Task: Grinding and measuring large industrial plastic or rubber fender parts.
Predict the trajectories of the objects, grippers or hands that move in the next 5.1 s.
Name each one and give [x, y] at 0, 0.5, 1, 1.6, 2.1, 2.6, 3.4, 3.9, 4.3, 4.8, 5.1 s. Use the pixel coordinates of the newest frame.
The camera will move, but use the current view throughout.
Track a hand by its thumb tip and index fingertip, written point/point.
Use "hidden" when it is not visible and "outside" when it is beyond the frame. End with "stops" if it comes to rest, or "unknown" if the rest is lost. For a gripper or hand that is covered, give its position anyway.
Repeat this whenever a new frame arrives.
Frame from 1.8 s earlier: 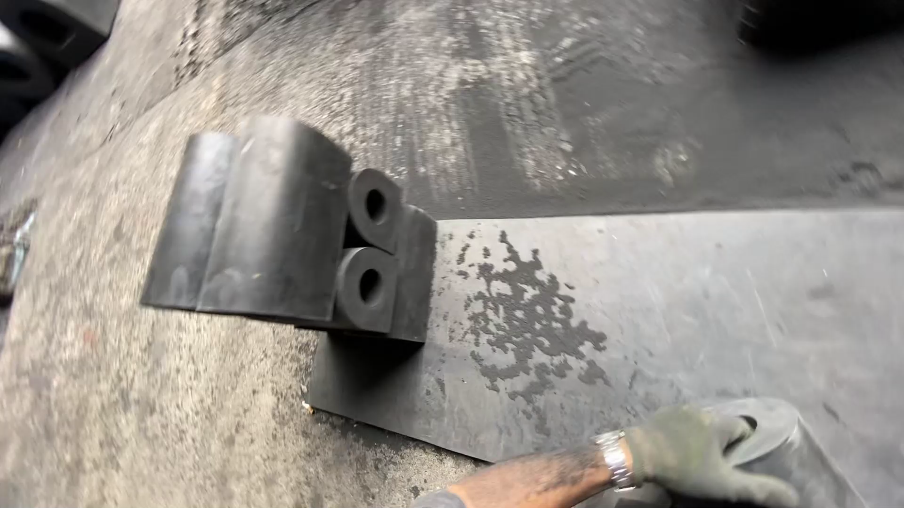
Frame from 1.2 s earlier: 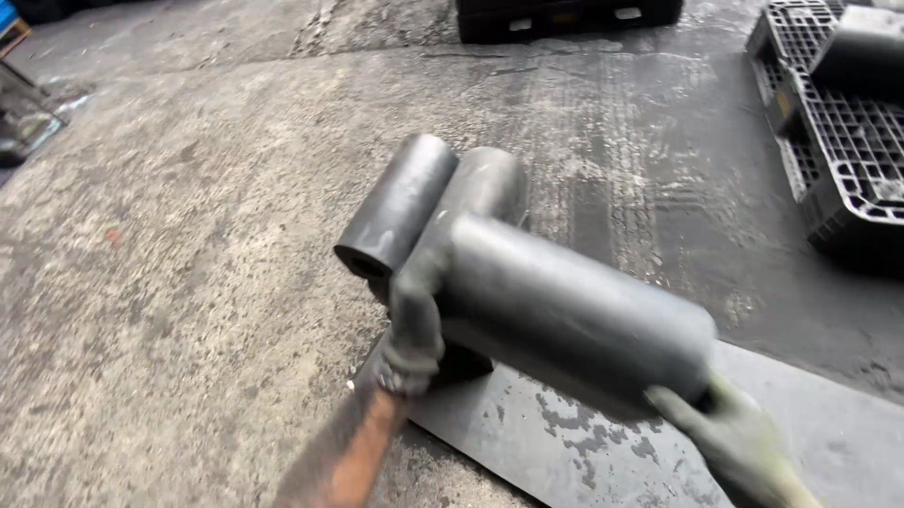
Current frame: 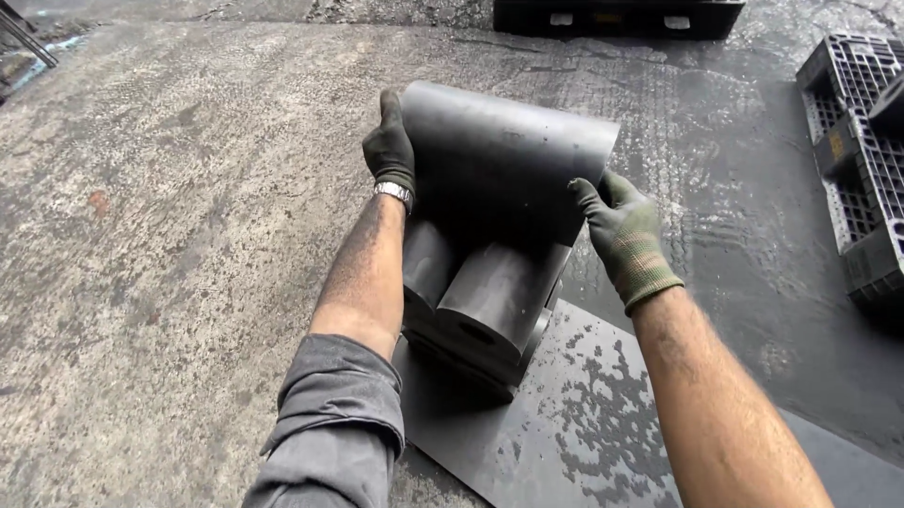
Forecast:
black D-shaped rubber fender: [504, 164] [471, 162] hidden hidden hidden hidden hidden hidden hidden hidden hidden
left hand: [386, 92]/[403, 129] [372, 159]/[375, 172] unknown
right hand: [572, 184]/[582, 173] [626, 313]/[650, 280] outside outside outside outside outside outside outside outside outside

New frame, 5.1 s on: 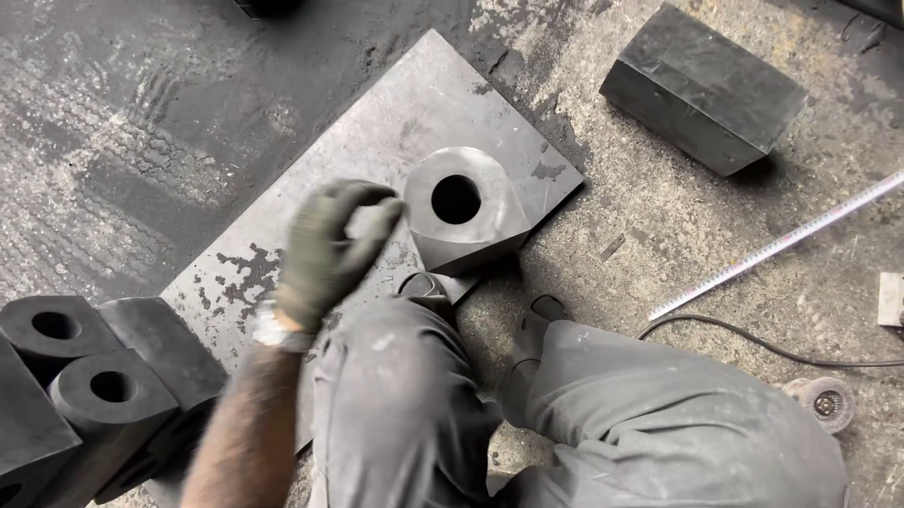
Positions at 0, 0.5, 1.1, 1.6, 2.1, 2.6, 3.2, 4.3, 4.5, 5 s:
teal angle grinder with green disc: [815, 404] [751, 349] [681, 290] [683, 325] [684, 335] [635, 381] [626, 393] [647, 393] [630, 416] [604, 442]
left hand: [401, 211]/[392, 197] outside/[613, 454] [529, 453]/[526, 362] [541, 443]/[522, 403] [540, 445]/[559, 382] [538, 429]/[535, 377] [539, 437]/[538, 400] [539, 443]/[539, 397] [577, 481]/[547, 431] outside/[560, 490]
right hand: [701, 455]/[722, 415] [831, 451]/[807, 365] [598, 319]/[580, 300] [590, 331]/[576, 312] [592, 283]/[554, 294] [557, 335]/[530, 351] [531, 345]/[522, 344] [539, 348]/[529, 346] [528, 374]/[517, 374] [519, 400]/[516, 387]

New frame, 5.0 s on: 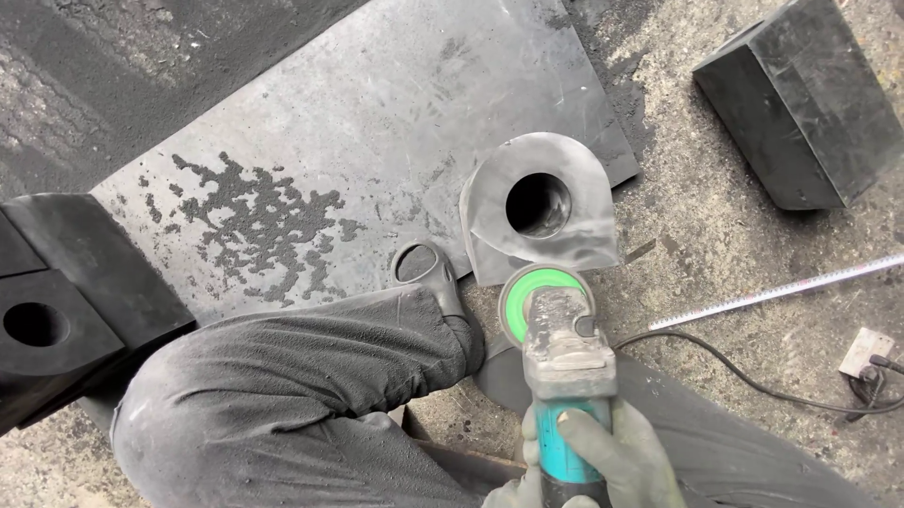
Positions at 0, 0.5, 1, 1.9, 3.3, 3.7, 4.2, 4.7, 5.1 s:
teal angle grinder with green disc: [568, 395] [581, 391] [606, 381] [621, 388] [601, 382] [596, 377] [588, 365] [578, 365] [571, 332]
left hand: [575, 488]/[541, 450] [575, 482]/[534, 417] [583, 475]/[546, 401] [586, 478]/[551, 412] [589, 476]/[551, 421] [597, 469]/[554, 415] [595, 476]/[585, 435] [599, 485]/[579, 436] [592, 455]/[590, 414]
right hand: [576, 416]/[559, 388] [596, 409]/[575, 391] [593, 421]/[605, 391] [592, 433]/[625, 402] [595, 393]/[564, 383] [588, 381]/[554, 378] [575, 371]/[550, 355] [571, 373]/[547, 361] [569, 337]/[544, 331]

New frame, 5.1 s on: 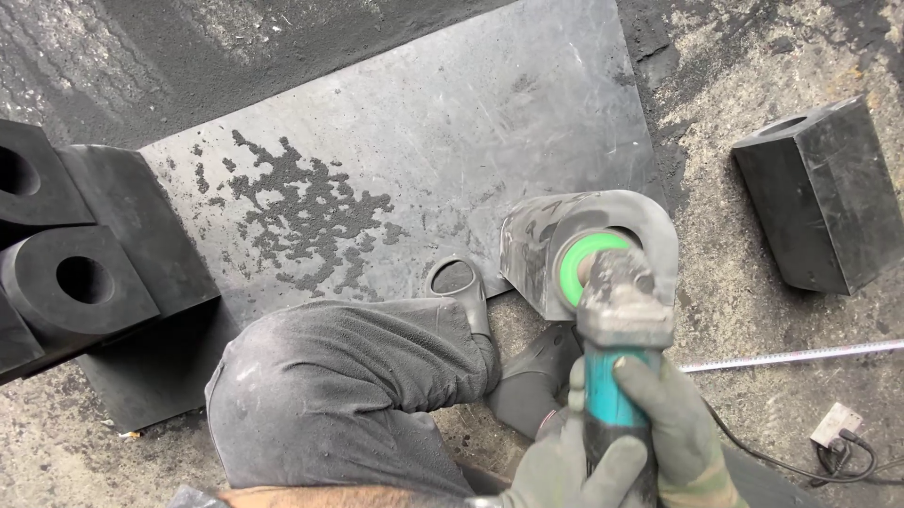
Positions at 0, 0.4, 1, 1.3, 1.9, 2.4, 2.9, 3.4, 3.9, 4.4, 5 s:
black D-shaped rubber fender: [593, 251] [593, 251] [593, 251] [593, 251] [593, 251] [593, 251] [593, 251] [593, 251] [590, 247] [575, 246] [579, 243]
teal angle grinder with green disc: [619, 360] [658, 410] [625, 406] [677, 411] [626, 417] [603, 429] [612, 431] [672, 402] [806, 441] [642, 422] [606, 407]
left hand: [628, 478]/[622, 440] [639, 500]/[605, 419] [632, 507]/[584, 438] outside/[629, 420] outside outside/[563, 450] outside/[558, 444] outside/[652, 453] [574, 233]/[531, 180] [588, 222]/[623, 181] [623, 155]/[596, 162]
right hand: [626, 365]/[593, 355] [669, 417]/[637, 393] [636, 416]/[604, 400] [686, 413]/[651, 390] [646, 428]/[609, 410] [633, 450]/[603, 422] [636, 457]/[610, 426] [695, 401]/[644, 385] [829, 439]/[773, 397] [623, 455]/[624, 422] [588, 443]/[592, 411]

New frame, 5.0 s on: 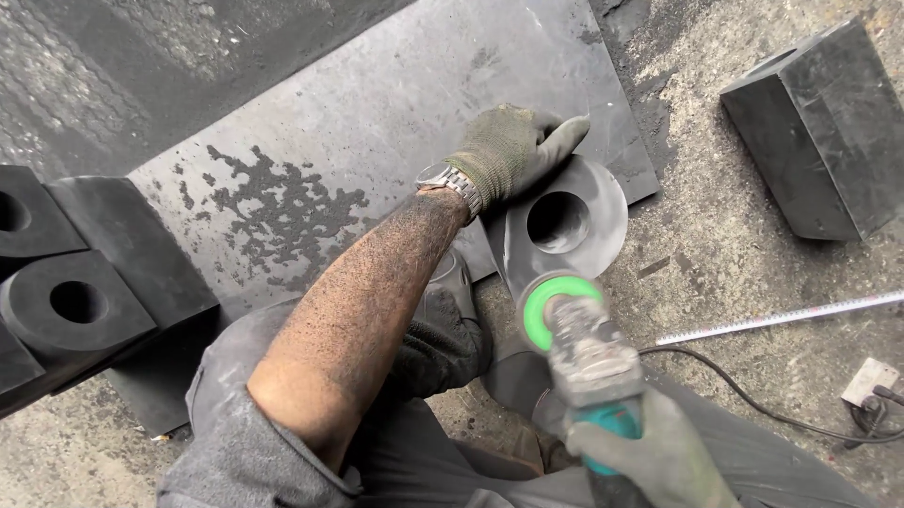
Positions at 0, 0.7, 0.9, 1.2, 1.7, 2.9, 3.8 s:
teal angle grinder with green disc: [597, 395] [631, 377] [564, 382] [636, 372] [637, 372] [605, 408] [569, 389]
right hand: [579, 435]/[585, 401] [596, 398]/[593, 382] [544, 412]/[551, 386] [603, 392]/[599, 372] [605, 392]/[602, 373] [583, 439]/[585, 408] [545, 416]/[556, 390]

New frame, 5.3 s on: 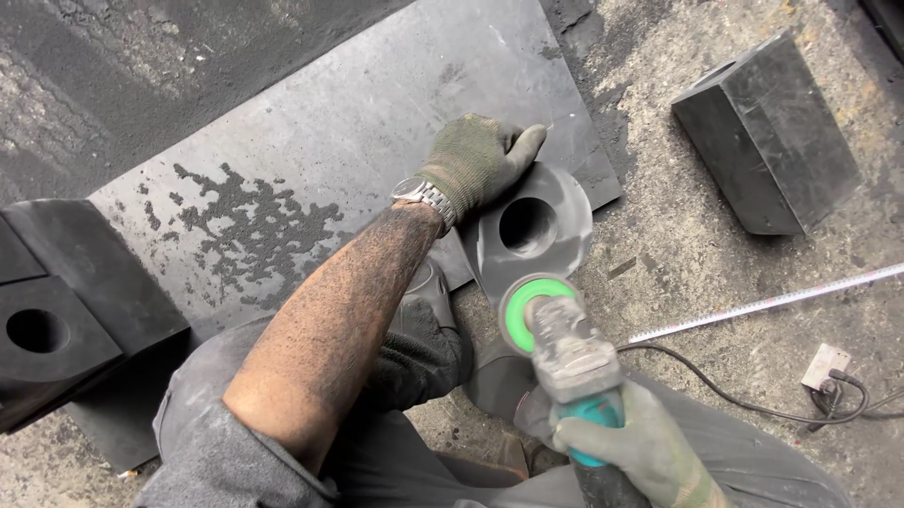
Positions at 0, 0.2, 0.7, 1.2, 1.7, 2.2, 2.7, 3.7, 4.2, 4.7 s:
teal angle grinder with green disc: [579, 395] [623, 369] [618, 371] [707, 353] [601, 388] [587, 390] [596, 382] [600, 398] [608, 396] [619, 387]
left hand: [543, 132]/[524, 155] [540, 132]/[521, 152] [540, 132]/[520, 152] [512, 181]/[431, 153] [515, 229]/[539, 165] [543, 160]/[548, 137] [546, 160]/[545, 155] [543, 156]/[541, 152] stops
right hand: [564, 430]/[563, 404] [600, 392]/[592, 375] [592, 402]/[588, 382] [686, 375]/[662, 329] [582, 417]/[590, 380] [569, 417]/[575, 385] [569, 406]/[573, 384] [578, 424]/[574, 396] [582, 426]/[580, 407] [591, 419]/[584, 395]

